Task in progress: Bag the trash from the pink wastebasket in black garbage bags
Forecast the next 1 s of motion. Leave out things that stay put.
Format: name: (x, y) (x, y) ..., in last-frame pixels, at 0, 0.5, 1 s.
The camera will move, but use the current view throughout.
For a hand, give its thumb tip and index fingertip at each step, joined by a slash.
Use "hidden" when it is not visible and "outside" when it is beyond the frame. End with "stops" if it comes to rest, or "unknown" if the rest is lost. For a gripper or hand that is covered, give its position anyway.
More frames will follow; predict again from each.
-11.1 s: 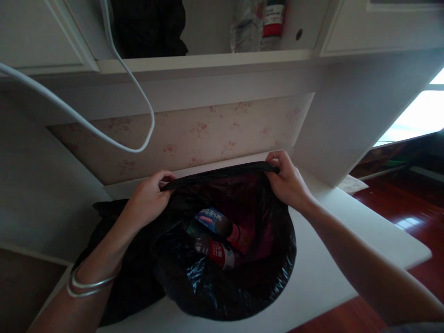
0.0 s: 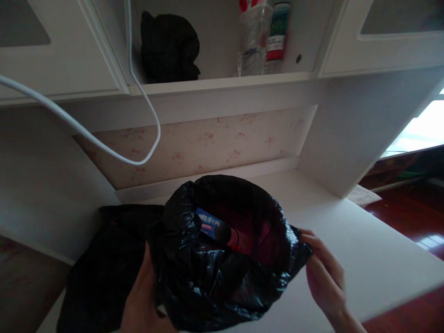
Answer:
black garbage bag filled with trash: (225, 254) (230, 247) (216, 253)
left hand: (183, 279)/(161, 238) (178, 273)/(172, 238) (174, 273)/(172, 253)
right hand: (301, 248)/(291, 243) (295, 227)/(287, 241) (294, 260)/(300, 247)

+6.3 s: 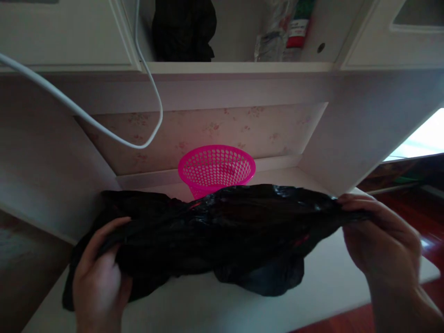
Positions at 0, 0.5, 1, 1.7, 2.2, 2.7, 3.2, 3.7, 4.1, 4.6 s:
black garbage bag filled with trash: (239, 236) (247, 242) (224, 242) (245, 283) (238, 284) (262, 286) (240, 278) (233, 280) (238, 277) (219, 261)
right hand: (342, 211)/(346, 207) (369, 242)/(339, 209) (364, 192)/(337, 181) (251, 216)/(244, 206) (248, 245)/(249, 232) (258, 222)/(256, 229) (256, 243)/(254, 235) (236, 268)/(233, 246) (256, 260)/(256, 257) (347, 238)/(358, 249)

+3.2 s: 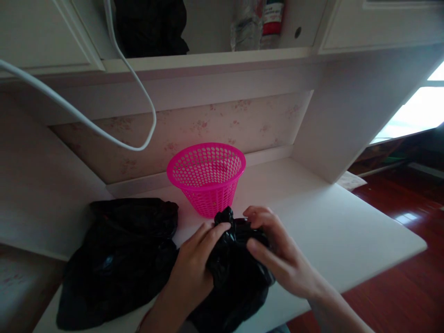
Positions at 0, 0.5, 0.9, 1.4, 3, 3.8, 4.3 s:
black garbage bag filled with trash: (232, 277) (226, 279) (230, 276) (214, 261) (212, 261) (216, 271) (223, 270)
left hand: (220, 254)/(234, 226) (227, 240)/(232, 238) (216, 235)/(217, 231) (175, 216)/(172, 221) unknown
right hand: (246, 240)/(244, 232) (229, 267)/(227, 245) (248, 257)/(248, 254) (336, 224)/(347, 234) (287, 246)/(280, 238) (232, 269)/(221, 234) (227, 262)/(217, 232)

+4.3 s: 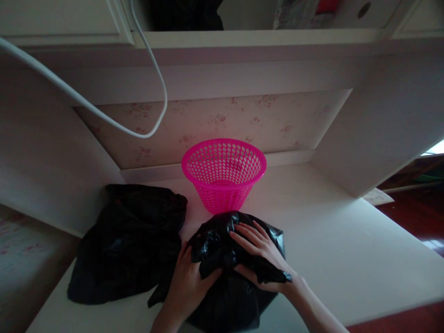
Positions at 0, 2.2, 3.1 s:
black garbage bag filled with trash: (229, 273) (321, 221) (322, 234)
left hand: (218, 265)/(211, 239) (199, 256)/(200, 248) (167, 259)/(174, 242)
right hand: (236, 268)/(228, 234) (328, 204)/(338, 198) (230, 263)/(228, 256)

